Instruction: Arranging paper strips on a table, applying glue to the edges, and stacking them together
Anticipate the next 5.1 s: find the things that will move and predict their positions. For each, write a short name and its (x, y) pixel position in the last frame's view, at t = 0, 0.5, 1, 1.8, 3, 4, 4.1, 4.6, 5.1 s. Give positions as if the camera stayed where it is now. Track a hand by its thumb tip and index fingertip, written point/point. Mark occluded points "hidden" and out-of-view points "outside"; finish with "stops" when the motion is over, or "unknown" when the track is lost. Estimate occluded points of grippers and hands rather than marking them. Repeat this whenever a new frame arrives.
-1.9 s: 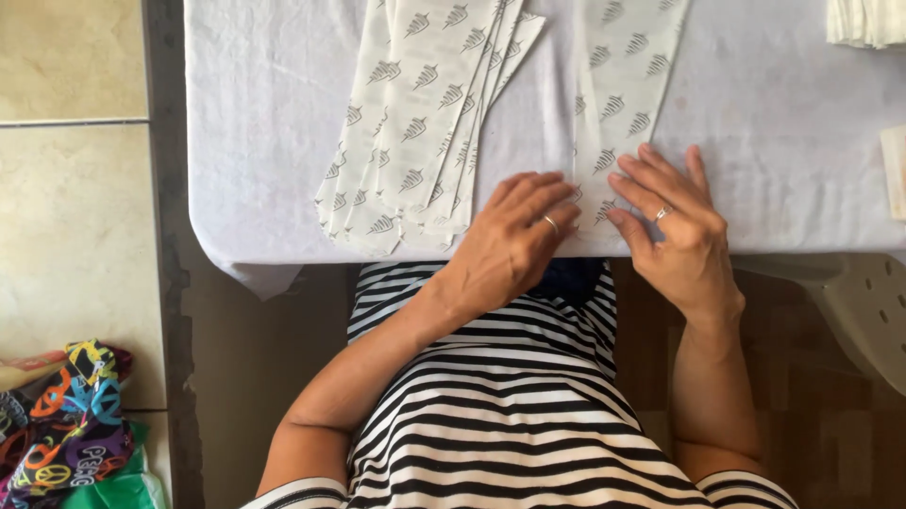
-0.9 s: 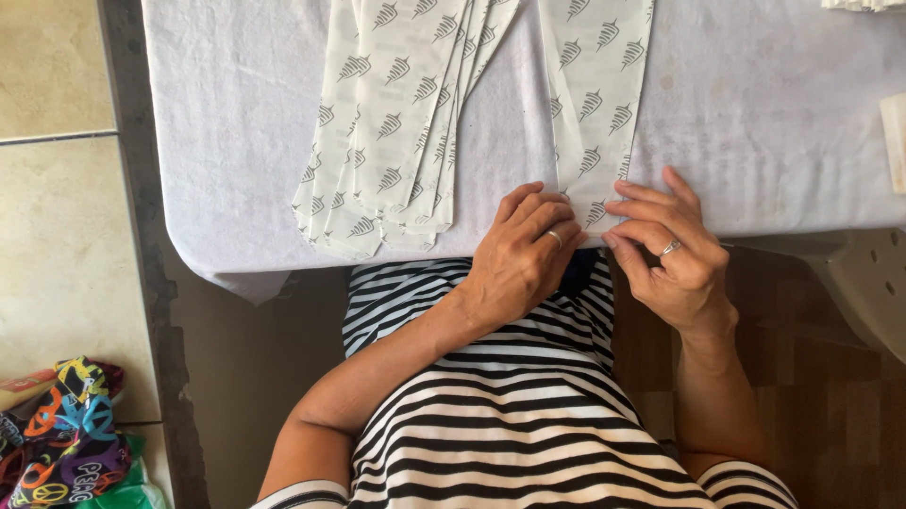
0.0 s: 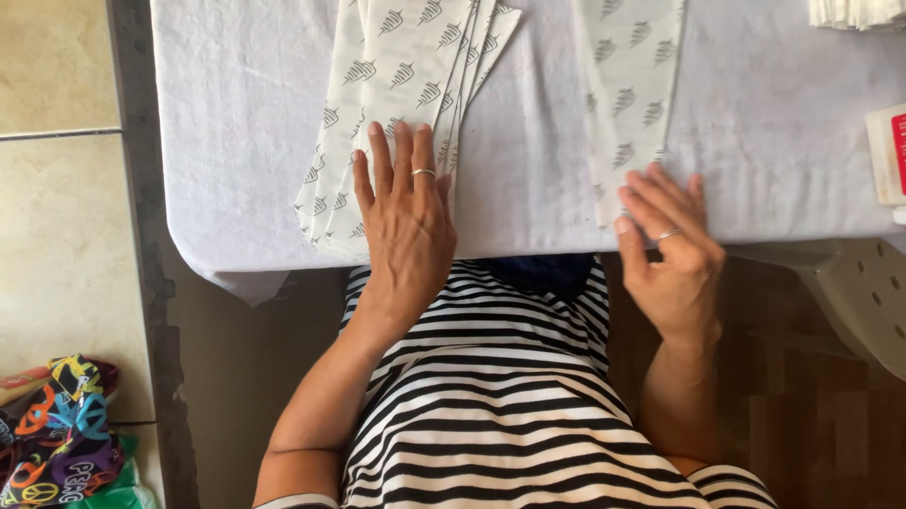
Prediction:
leaf-print paper strip: (633, 85) (755, 95) stops
leaf-print paper strip: (408, 82) (588, 86) (582, 95) (581, 100) (676, 87) (671, 103) (671, 103) (688, 95) (679, 97)
leaf-print paper strip: hidden (497, 92) (497, 92) (497, 92) (568, 82) (577, 102) (576, 103) (601, 94) (597, 91)
left hand: (442, 183)/(434, 132) (555, 203)/(599, 164) (576, 247)/(569, 239) (564, 234)/(580, 199) (584, 213)/(596, 169) (568, 236)/(570, 226) (560, 237)/(571, 221) (580, 236)/(597, 202) (470, 182)/(457, 123)
right hand: (622, 215)/(623, 191) (620, 226)/(620, 209) (581, 244)/(591, 236) (632, 222)/(631, 215) (679, 218)/(681, 201) (582, 231)/(595, 234) (593, 230)/(598, 233) (653, 227)/(657, 210) (570, 229)/(579, 197)

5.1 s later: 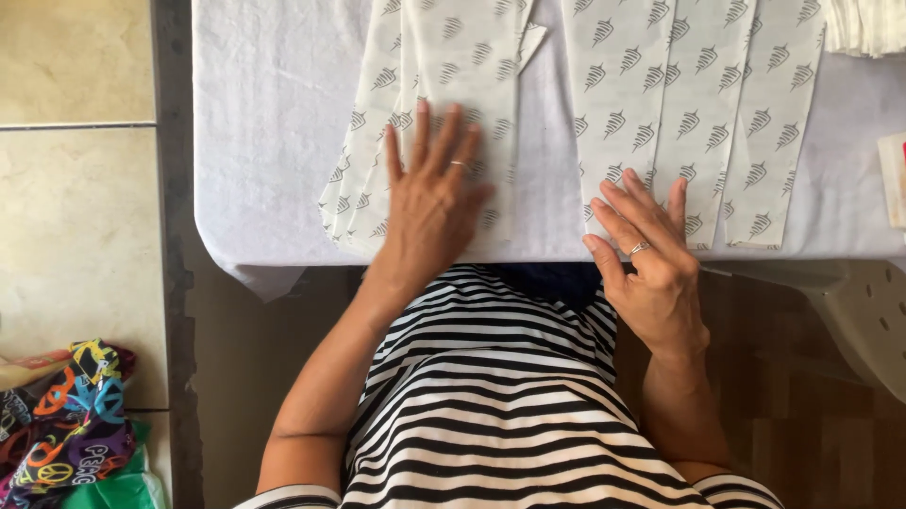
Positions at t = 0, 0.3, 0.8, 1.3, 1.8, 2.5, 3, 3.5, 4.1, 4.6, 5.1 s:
leaf-print paper strip: (467, 92) (550, 93) (549, 110) (546, 117) (543, 107) (546, 105) (545, 110) (557, 116) stops
leaf-print paper strip: hidden (455, 105) (455, 105) (455, 105) (445, 110) (337, 113) (369, 98) (468, 103) (458, 123) (463, 128) (459, 121)
left hand: (488, 186)/(478, 128) (562, 189)/(553, 129) (551, 259)/(547, 237) (545, 239)/(542, 234) (480, 176)/(391, 85) (340, 150)/(303, 116) (432, 163)/(400, 99) (512, 179)/(486, 127) (474, 253)/(470, 243) (477, 238)/(468, 235) (398, 183)/(356, 145)
right hand: (585, 235)/(595, 204) (593, 237)/(602, 209) (556, 256)/(564, 235) (558, 237)/(568, 238) (571, 234)/(553, 226) (566, 235)/(549, 225) (564, 238)/(548, 225) (560, 244)/(548, 224) (486, 254)/(493, 241) (484, 238)/(496, 237) (491, 239)/(491, 235)

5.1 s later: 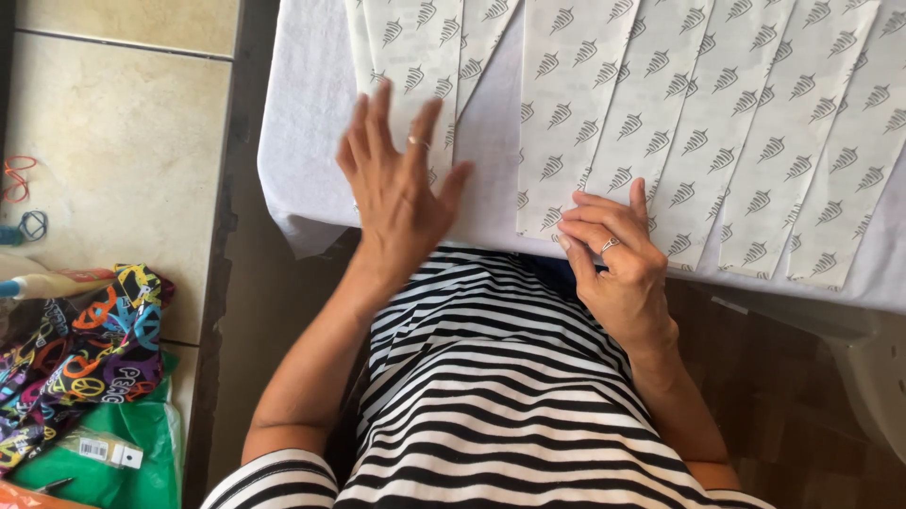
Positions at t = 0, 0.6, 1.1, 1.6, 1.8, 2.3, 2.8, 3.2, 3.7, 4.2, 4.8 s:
leaf-print paper strip: (418, 68) (364, 50) (487, 83) (484, 94) (482, 96) (484, 95) (486, 88) (487, 86) (487, 126) (489, 113) (493, 95)
leaf-print paper strip: hidden hidden (344, 66) (344, 66) (344, 66) (344, 66) (344, 66) (329, 35) (424, 80) (420, 76) (407, 85)
left hand: (472, 157)/(443, 110) (370, 101)/(368, 101) (493, 175)/(503, 150) (477, 233)/(473, 212) (471, 230)/(467, 217) (469, 214)/(467, 211) (362, 127)/(309, 71) (306, 85)/(303, 82) (413, 163)/(407, 137) (423, 156)/(427, 123) (404, 212)/(404, 194)
right hand: (559, 229)/(560, 225) (563, 225)/(559, 223) (559, 231)/(555, 221) (502, 229)/(507, 212) (480, 233)/(491, 215) (484, 219)/(495, 222) (494, 216)/(490, 217) (494, 217)/(490, 216) (490, 222)/(493, 217) (489, 223)/(483, 210) (481, 217)/(462, 209)

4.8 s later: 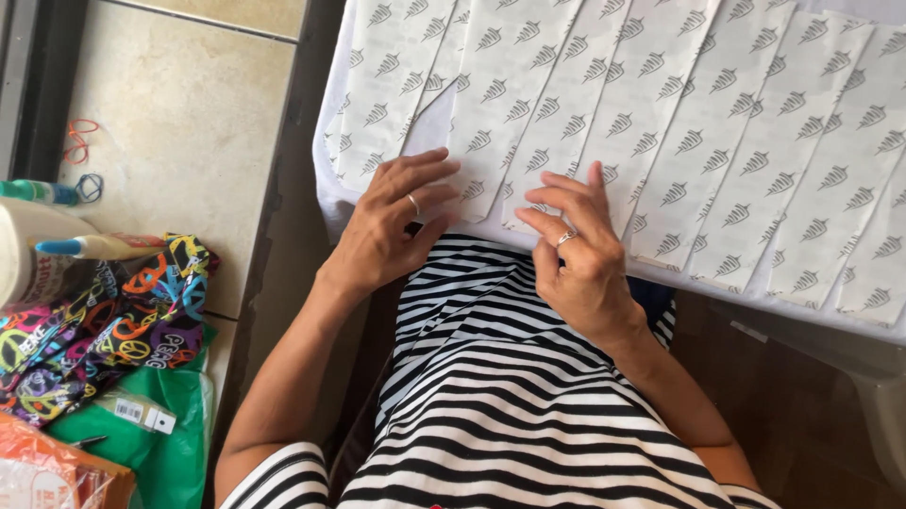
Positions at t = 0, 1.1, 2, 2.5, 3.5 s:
leaf-print paper strip: (385, 71) (385, 71) (392, 67) (420, 82) (362, 60)
left hand: (459, 211)/(463, 193) (459, 204)/(462, 202) (411, 154)/(416, 124) (421, 143)/(358, 94) (362, 98)/(333, 130)
right hand: (536, 223)/(519, 213) (473, 213)/(482, 214) (478, 211)/(485, 208) stops

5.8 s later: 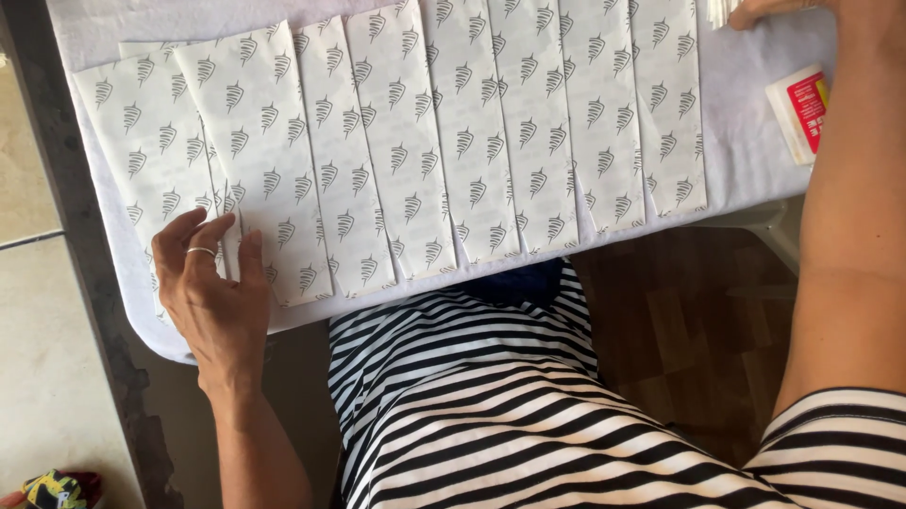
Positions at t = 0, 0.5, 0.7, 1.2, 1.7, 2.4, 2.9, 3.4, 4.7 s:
leaf-print paper strip: (670, 92) (670, 92) (670, 92) (670, 92) (670, 92) (670, 92) (687, 73) (708, 78) (716, 85)
leaf-print paper strip: (602, 106) (602, 106) (602, 106) (602, 106) (602, 106) (602, 106) (602, 106) (623, 86) (650, 89)
leaf-print paper strip: (538, 120) (538, 120) (538, 120) (538, 120) (538, 120) (538, 120) (538, 120) (538, 120) (561, 94)
left hand: (248, 233)/(228, 220) (254, 227)/(234, 213) (310, 208)/(288, 189) (647, 89)/(655, 39) outside (642, 135)/(664, 138) (664, 193)/(665, 163) (631, 191)/(641, 150) (587, 194)/(594, 147)

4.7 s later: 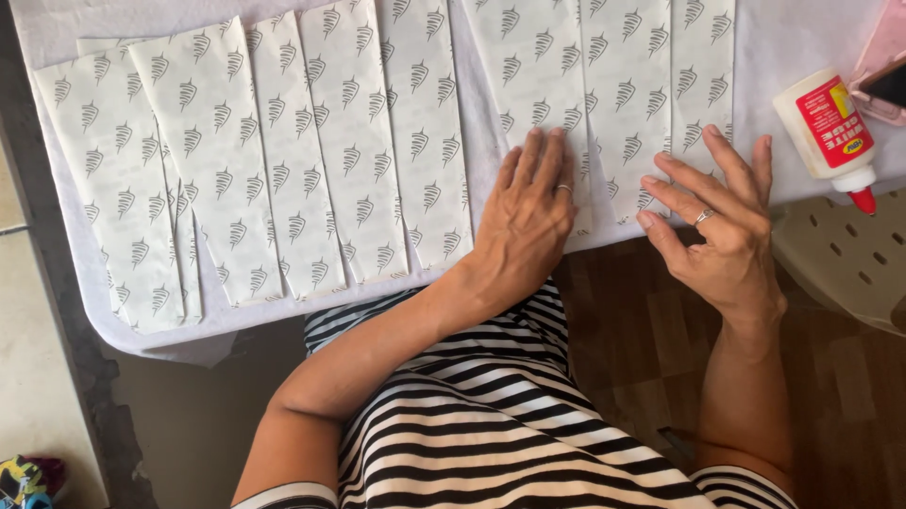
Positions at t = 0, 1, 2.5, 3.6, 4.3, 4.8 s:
leaf-print paper strip: (535, 92) (558, 101) (572, 106) stops
leaf-print paper strip: (426, 127) (468, 105) (481, 125) (477, 135) stops
leaf-print paper strip: (293, 156) (293, 156) (293, 156) (325, 160) (328, 170) (309, 181)
leaf-print paper strip: (212, 163) (212, 163) (212, 163) (219, 183) (280, 171) (251, 189)
leaf-print paper strip: (119, 191) (119, 191) (119, 191) (119, 191) (119, 191) (126, 216)
left hand: (557, 200)/(564, 150) (499, 208)/(494, 152) (342, 225)/(344, 189) (239, 262)/(240, 211) (299, 255)/(297, 212) (149, 283)/(136, 252)
right hand: (641, 203)/(644, 185) (578, 219)/(576, 203) (477, 251)/(471, 226) (365, 282)/(355, 257) (363, 283)/(354, 261) (311, 301)/(295, 280)

